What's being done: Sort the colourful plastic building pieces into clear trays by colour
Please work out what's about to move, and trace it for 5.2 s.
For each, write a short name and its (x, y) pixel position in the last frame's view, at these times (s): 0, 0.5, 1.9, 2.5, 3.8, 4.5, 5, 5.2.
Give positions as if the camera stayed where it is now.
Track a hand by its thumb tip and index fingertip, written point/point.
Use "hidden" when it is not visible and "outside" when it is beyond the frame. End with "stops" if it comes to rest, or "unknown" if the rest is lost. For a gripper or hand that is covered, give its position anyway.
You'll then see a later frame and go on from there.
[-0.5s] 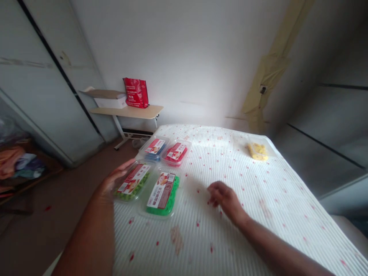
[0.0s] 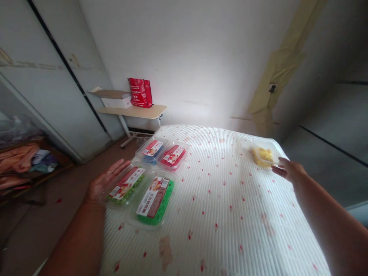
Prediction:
translucent rectangular tub: (265, 155) (264, 167) outside outside (217, 188) (205, 187) stops
plain translucent lid: (266, 152) (266, 163) outside outside (218, 188) (213, 186) (214, 185) (219, 181)
bunch of yellow flower-shaped pieces: (263, 156) (262, 168) outside outside (215, 189) (204, 188) stops
left hand: (112, 169)/(123, 161) (104, 176)/(114, 169) (73, 216)/(76, 208) (70, 261)/(81, 256) (201, 178)/(215, 174) (205, 188)/(199, 175) stops
right hand: (278, 156)/(280, 161) (285, 170)/(286, 178) (192, 244)/(191, 240) (153, 260)/(157, 251) (237, 201)/(235, 205) (211, 209)/(218, 181) (223, 209)/(220, 183) (230, 203)/(221, 182)

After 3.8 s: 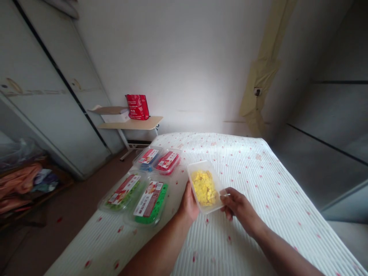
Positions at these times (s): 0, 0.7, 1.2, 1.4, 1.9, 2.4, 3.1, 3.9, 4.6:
translucent rectangular tub: (205, 186) (194, 186) (195, 187) (196, 188) (197, 188) (195, 187) (198, 186) (212, 182) (208, 178)
plain translucent lid: (205, 186) (201, 184) (201, 183) (205, 179) (217, 184) (209, 178) (231, 170) (227, 170) (226, 172)
bunch of yellow flower-shaped pieces: (204, 188) (194, 188) (196, 189) (196, 189) (198, 190) (197, 189) (200, 190) (219, 196) (219, 209)
left hand: (191, 178)/(204, 174) (193, 187)/(190, 176) (194, 186)/(190, 176) (193, 185)/(191, 176) (193, 181)/(193, 174) (190, 181)/(189, 176) (193, 179)/(192, 175) (212, 180)/(199, 164) (210, 181)/(193, 162)
right hand: (221, 195)/(221, 199) (199, 205)/(207, 180) (208, 203)/(208, 181) (214, 197)/(208, 180) (226, 190)/(212, 181) (214, 194)/(210, 186) (228, 183)/(226, 181) stops

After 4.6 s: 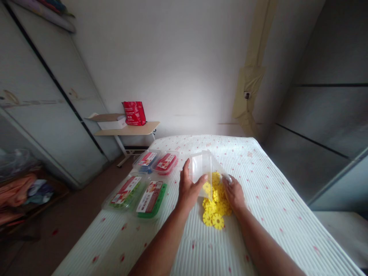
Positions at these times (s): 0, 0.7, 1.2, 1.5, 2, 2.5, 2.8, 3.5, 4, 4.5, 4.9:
translucent rectangular tub: (202, 174) (179, 170) (160, 169) (155, 170) (175, 172) (194, 175) (225, 156) (237, 158) (244, 159) stops
plain translucent lid: (220, 169) (230, 165) (196, 168) (186, 170) stops
left hand: (205, 176)/(189, 160) (175, 175)/(171, 160) (154, 179)/(149, 165) (150, 180)/(146, 166) (163, 180)/(173, 166) (180, 180)/(190, 171) (188, 179)/(190, 172) (188, 180)/(191, 176) (180, 189)/(182, 182) (123, 221)/(125, 212) (127, 220)/(126, 214)
right hand: (223, 178)/(220, 177) (227, 173)/(238, 163) (191, 166)/(203, 161) (177, 181)/(177, 180) (204, 180)/(197, 181) (209, 207)/(205, 191) (232, 172)/(233, 169) unknown

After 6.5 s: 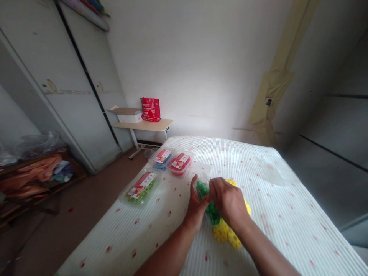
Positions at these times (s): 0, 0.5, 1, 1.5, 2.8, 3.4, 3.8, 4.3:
clear tray for dark green pieces: (207, 202) (206, 202) (209, 202) (209, 203) (205, 201) (207, 202) (211, 201) (223, 193)
clear lid with printed label: (210, 192) (208, 190) (214, 195) (214, 196) (206, 193) (213, 193) (234, 176) (237, 189)
bunch of dark green flower-shaped pieces: (208, 203) (207, 202) (209, 203) (211, 205) (204, 204) (206, 204) (209, 205) (224, 199)
left hand: (209, 195)/(196, 176) (206, 191)/(198, 178) (205, 192)/(196, 179) (204, 192)/(196, 179) (193, 185)/(203, 181) (194, 185)/(203, 182) (197, 186)/(197, 180) (218, 174)/(211, 167)
right hand: (212, 185)/(214, 194) (213, 192)/(209, 185) (228, 206)/(223, 205) (231, 211)/(225, 211) (222, 216)/(216, 209) (230, 207)/(225, 207) (244, 193)/(244, 190) (246, 200)/(245, 197)

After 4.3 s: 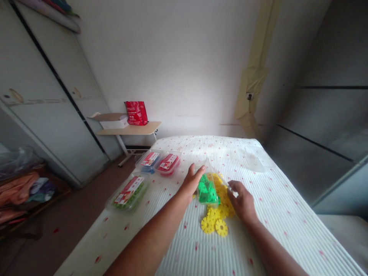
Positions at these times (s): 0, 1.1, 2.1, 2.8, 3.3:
clear tray for dark green pieces: (208, 186) (184, 179) (199, 184) (238, 159) (234, 158)
clear lid with printed label: (221, 180) (217, 185) (203, 184) stops
bunch of dark green flower-shaped pieces: (208, 191) (218, 204) stops
left hand: (202, 169)/(196, 163) (166, 167)/(184, 161) (179, 175)/(187, 169) (202, 187)/(200, 179) (193, 187)/(195, 181)
right hand: (230, 189)/(229, 187) (228, 194)/(224, 195) (216, 193)/(211, 191) (240, 168)/(237, 165) (213, 180)/(213, 172)

